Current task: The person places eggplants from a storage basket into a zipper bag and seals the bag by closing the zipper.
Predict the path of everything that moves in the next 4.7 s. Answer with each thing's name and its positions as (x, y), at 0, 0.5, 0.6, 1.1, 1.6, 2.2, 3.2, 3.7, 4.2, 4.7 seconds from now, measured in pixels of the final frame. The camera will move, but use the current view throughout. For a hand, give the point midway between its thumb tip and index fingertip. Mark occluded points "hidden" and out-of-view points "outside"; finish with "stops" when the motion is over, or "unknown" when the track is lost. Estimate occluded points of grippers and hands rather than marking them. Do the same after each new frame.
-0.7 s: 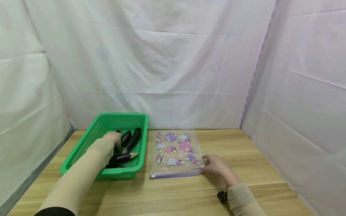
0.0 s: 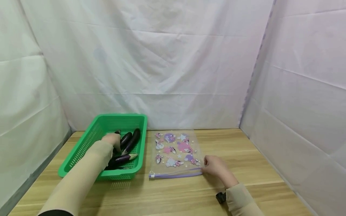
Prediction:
dark purple eggplant: (123, 143) (123, 143) (123, 143) (123, 143) (123, 142) (123, 140) (122, 135) (121, 133) stops
left hand: (118, 151) (119, 151) (119, 151) (119, 150) (119, 149) (121, 145) (122, 137) (122, 132) stops

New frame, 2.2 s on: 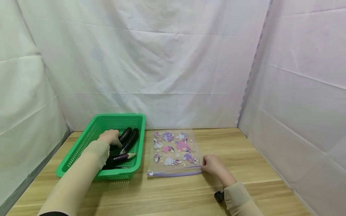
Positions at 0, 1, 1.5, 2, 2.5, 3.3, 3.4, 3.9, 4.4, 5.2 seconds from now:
dark purple eggplant: (121, 139) (120, 135) (119, 132) (118, 132) (118, 131) (120, 130) (121, 128) (122, 128) (122, 126) (124, 125)
left hand: (119, 145) (120, 136) (120, 132) (119, 131) (119, 130) (123, 129) stops

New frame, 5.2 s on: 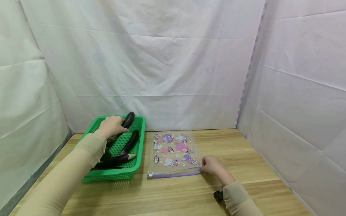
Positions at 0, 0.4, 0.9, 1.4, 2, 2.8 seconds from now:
dark purple eggplant: (124, 126) (124, 126) (127, 125) (130, 126) (134, 127) (138, 129)
left hand: (125, 128) (127, 128) (130, 128) (132, 129) (137, 128) (141, 130)

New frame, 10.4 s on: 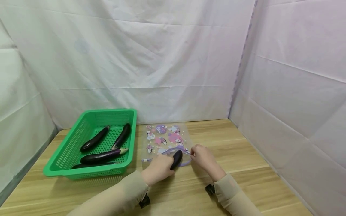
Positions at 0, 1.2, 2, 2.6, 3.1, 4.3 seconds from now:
dark purple eggplant: (171, 165) (174, 163) (176, 162) (177, 162) (177, 161) (180, 159)
left hand: (172, 172) (176, 168) (177, 167) (175, 165) (176, 169) (179, 169)

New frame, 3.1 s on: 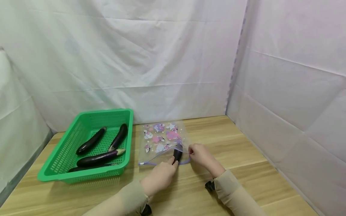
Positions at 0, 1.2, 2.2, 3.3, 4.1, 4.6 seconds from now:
dark purple eggplant: (176, 160) (178, 157) (182, 151) (184, 143) (183, 142) (183, 140)
left hand: (174, 168) (178, 167) (182, 163) (185, 157) (184, 153) (180, 169)

